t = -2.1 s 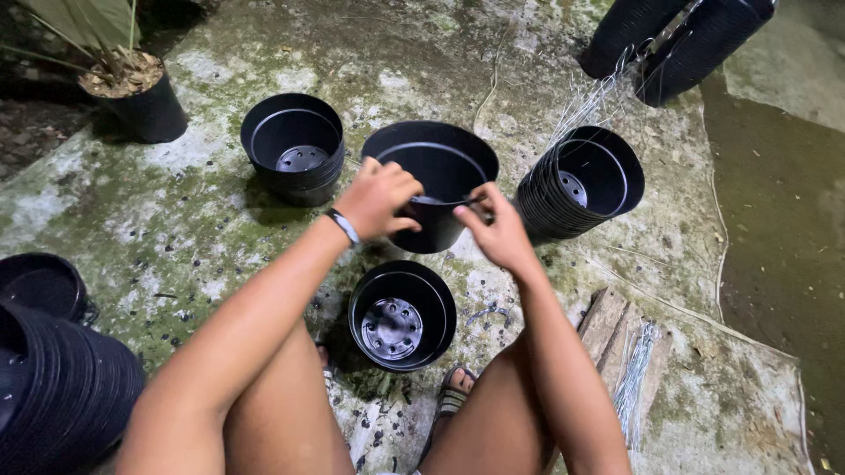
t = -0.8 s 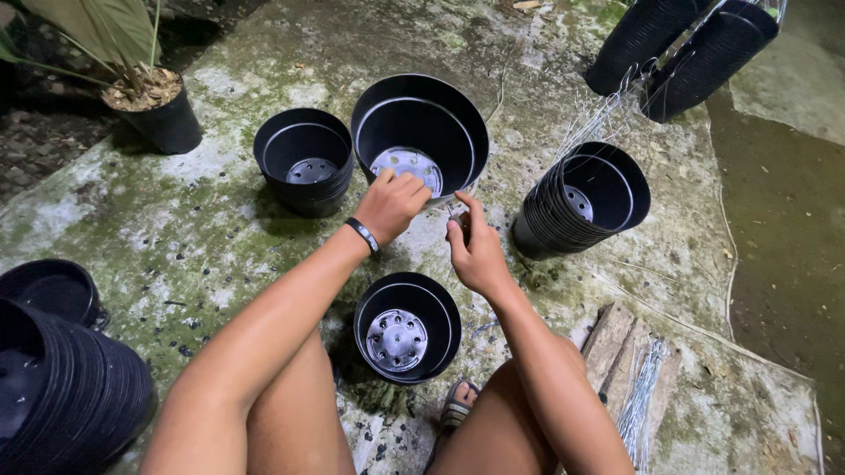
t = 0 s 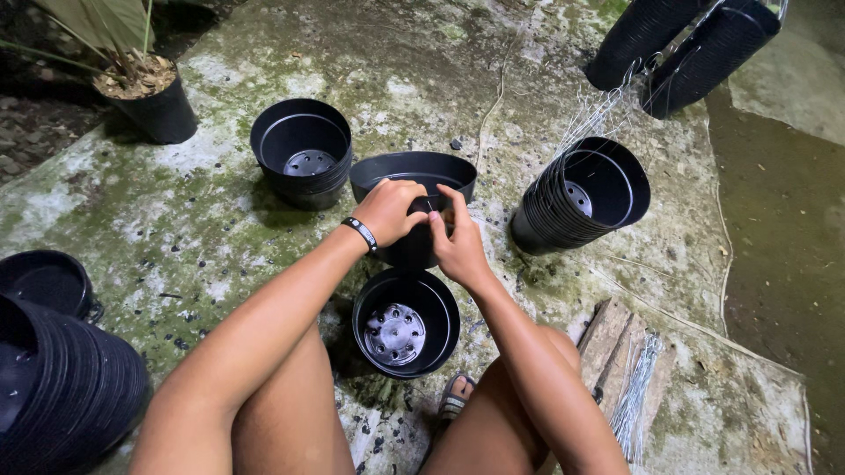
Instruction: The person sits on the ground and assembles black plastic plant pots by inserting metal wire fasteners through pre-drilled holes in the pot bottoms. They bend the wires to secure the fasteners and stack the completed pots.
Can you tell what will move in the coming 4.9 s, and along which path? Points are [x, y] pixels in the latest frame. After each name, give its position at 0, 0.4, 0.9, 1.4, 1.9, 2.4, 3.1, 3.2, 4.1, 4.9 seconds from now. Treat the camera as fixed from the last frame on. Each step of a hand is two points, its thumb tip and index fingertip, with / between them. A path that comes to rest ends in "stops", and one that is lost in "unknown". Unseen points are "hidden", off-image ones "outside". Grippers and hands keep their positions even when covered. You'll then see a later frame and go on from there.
black plastic plant pot: [413, 201] [412, 199] [411, 196] [417, 155] [433, 122] [431, 130] [418, 186] [418, 186] [409, 174] [421, 134]
left hand: [424, 216]/[422, 200] [424, 217]/[421, 199] [424, 216]/[422, 199] [431, 212]/[428, 203] [425, 198]/[427, 197] [420, 197]/[426, 196] [422, 219]/[421, 203] [422, 219]/[420, 204] [423, 221]/[420, 210] [433, 204]/[429, 204]

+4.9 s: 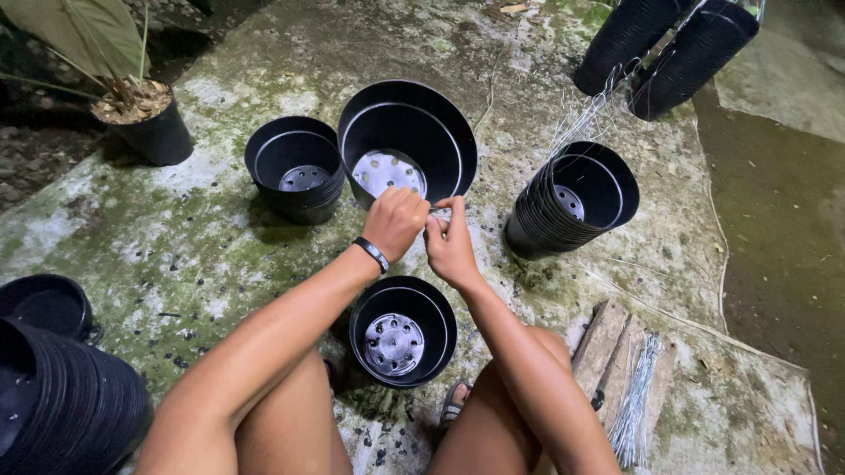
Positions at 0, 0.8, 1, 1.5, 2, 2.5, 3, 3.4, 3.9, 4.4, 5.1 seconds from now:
black plastic plant pot: [407, 148] [413, 135] [417, 131] [406, 181] [406, 268] [404, 321] [388, 348] stops
small wooden-handled awl: [442, 227] [447, 221] [449, 221] [440, 247] [452, 321] [445, 375] [432, 346] [423, 326] [413, 302] [396, 359] [396, 359]
left hand: [422, 215]/[418, 216] [430, 212]/[426, 213] [428, 211]/[427, 209] [426, 227]/[423, 225] [429, 312]/[423, 294] [416, 363]/[415, 346] [434, 314]/[426, 328] [493, 347]/[531, 407] [346, 223]/[370, 222] [456, 269]/[470, 253] [446, 249]/[455, 232]
right hand: [427, 217]/[434, 206] [433, 211]/[441, 204] [433, 212]/[444, 203] [442, 228]/[433, 241] [448, 308]/[445, 321] [444, 386]/[452, 374] [451, 314]/[456, 313] [420, 288]/[420, 305] [414, 309]/[416, 296] [379, 318]/[401, 242] [392, 297]/[387, 264]

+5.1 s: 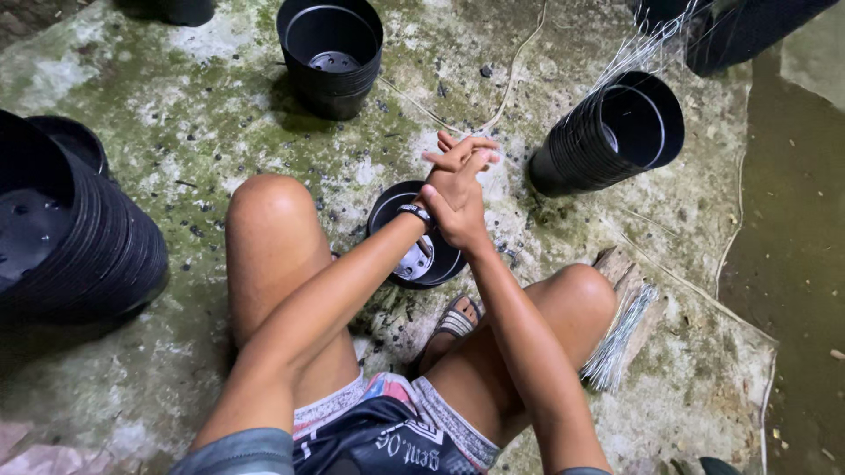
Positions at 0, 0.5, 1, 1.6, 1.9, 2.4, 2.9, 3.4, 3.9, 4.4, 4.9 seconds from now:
left hand: [487, 158]/[498, 144] [508, 233]/[522, 187] [505, 208]/[503, 157] [489, 195]/[474, 141] [505, 212]/[491, 228] [471, 135]/[465, 113] [458, 152]/[492, 190] [465, 142]/[462, 169] [495, 190]/[496, 212] [501, 186]/[506, 174] [500, 203]/[485, 216]
right hand: [429, 193]/[429, 159] [470, 172]/[451, 155] [477, 157]/[475, 144] [497, 218]/[484, 140] [447, 247]/[453, 157] [471, 189]/[459, 178] [483, 161]/[467, 215] [518, 162]/[495, 169] [517, 157]/[469, 184] [511, 154]/[478, 185] [535, 168]/[478, 190]

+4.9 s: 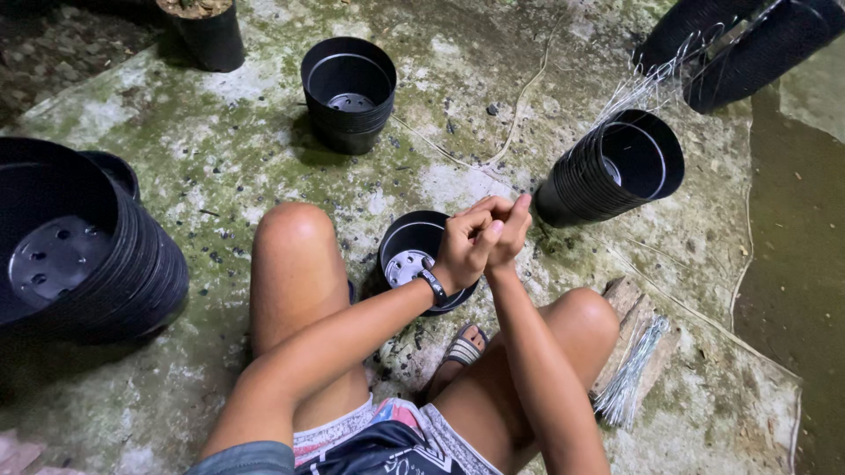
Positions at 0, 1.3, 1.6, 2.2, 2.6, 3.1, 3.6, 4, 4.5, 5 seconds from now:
black plastic plant pot: [349, 84] [349, 84] [349, 84] [349, 84] [349, 84] [349, 84] [349, 84] [349, 84] [349, 46] [351, 26]
left hand: [496, 229]/[483, 242] [466, 181]/[466, 206] [466, 176]/[474, 215] [497, 224]/[498, 229] [501, 221]/[500, 231] [493, 229]/[498, 222] [491, 216]/[495, 217] [403, 167]/[404, 166] [346, 122]/[347, 106] [353, 73]/[357, 74]
right hand: [529, 197]/[477, 218] [478, 208]/[447, 204] [496, 202]/[467, 222] [546, 189]/[517, 225] [549, 187]/[521, 218] [539, 186]/[513, 216] [502, 191]/[489, 222] [430, 236]/[441, 242] [431, 271]/[430, 258] [423, 274]/[427, 262]

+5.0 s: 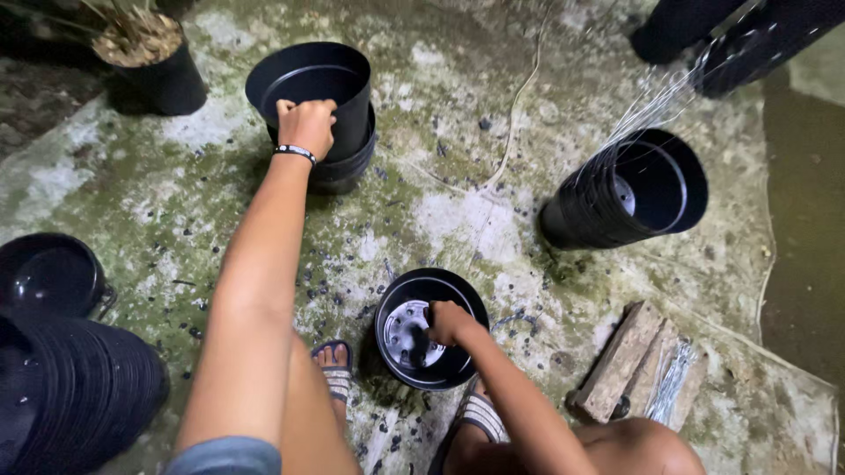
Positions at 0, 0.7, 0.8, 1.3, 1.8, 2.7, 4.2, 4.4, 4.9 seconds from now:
black plastic plant pot: [310, 100] [578, 316] [598, 351] [567, 312] [539, 263] [532, 282] [506, 253] [507, 253] [512, 190]
small wooden-handled awl: [421, 344] [633, 197] [624, 220] [643, 206] [597, 224] [589, 217] [525, 236] [526, 237] [520, 230]
left hand: [330, 120]/[334, 120] [501, 191]/[506, 172] [518, 219]/[523, 198] [454, 236]/[450, 191] [496, 236]/[491, 201] [504, 247]/[502, 216] [487, 226]/[483, 202] [486, 226]/[482, 204] [495, 220]/[487, 217]
right hand: [431, 332]/[435, 315] [604, 190]/[607, 192] [586, 214]/[591, 201] [593, 207]/[614, 200] [556, 226]/[562, 193] [539, 222]/[566, 211] [506, 226]/[511, 186] [506, 225]/[511, 187] [504, 222]/[511, 201]

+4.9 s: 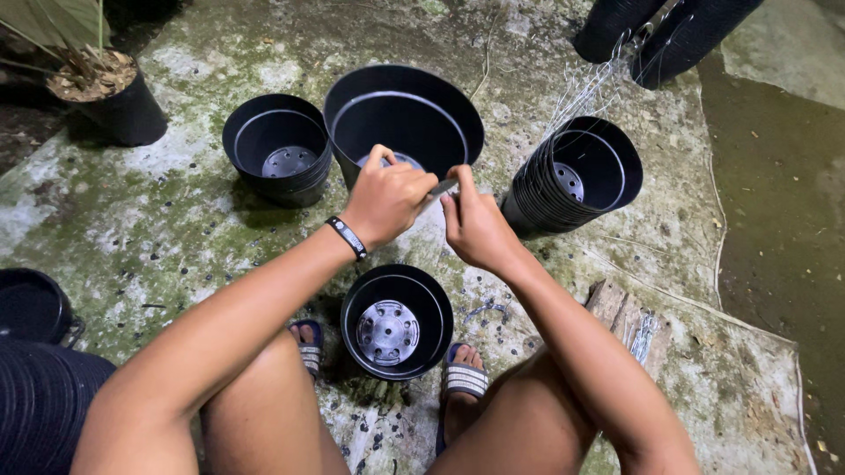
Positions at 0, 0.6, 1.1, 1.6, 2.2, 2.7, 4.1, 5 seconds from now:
black plastic plant pot: [404, 135] [409, 94] [409, 84] [404, 89] [396, 160] [386, 176] [418, 206] [448, 192]
small wooden-handled awl: [453, 199] [460, 193] [460, 192] [455, 190] [449, 188] [437, 193] [456, 207] [545, 195]
left hand: [433, 196]/[426, 194] [432, 186]/[429, 191] [433, 184]/[429, 189] [429, 180]/[427, 188] [419, 193]/[419, 175] [413, 197]/[410, 175] [420, 210]/[417, 187] [359, 205]/[382, 166]
right hand: [444, 198]/[448, 178] [443, 186]/[450, 173] [443, 187]/[453, 173] [442, 186]/[449, 168] [435, 187]/[445, 173] [431, 199]/[440, 171] [439, 212]/[438, 182] [520, 195]/[529, 199]

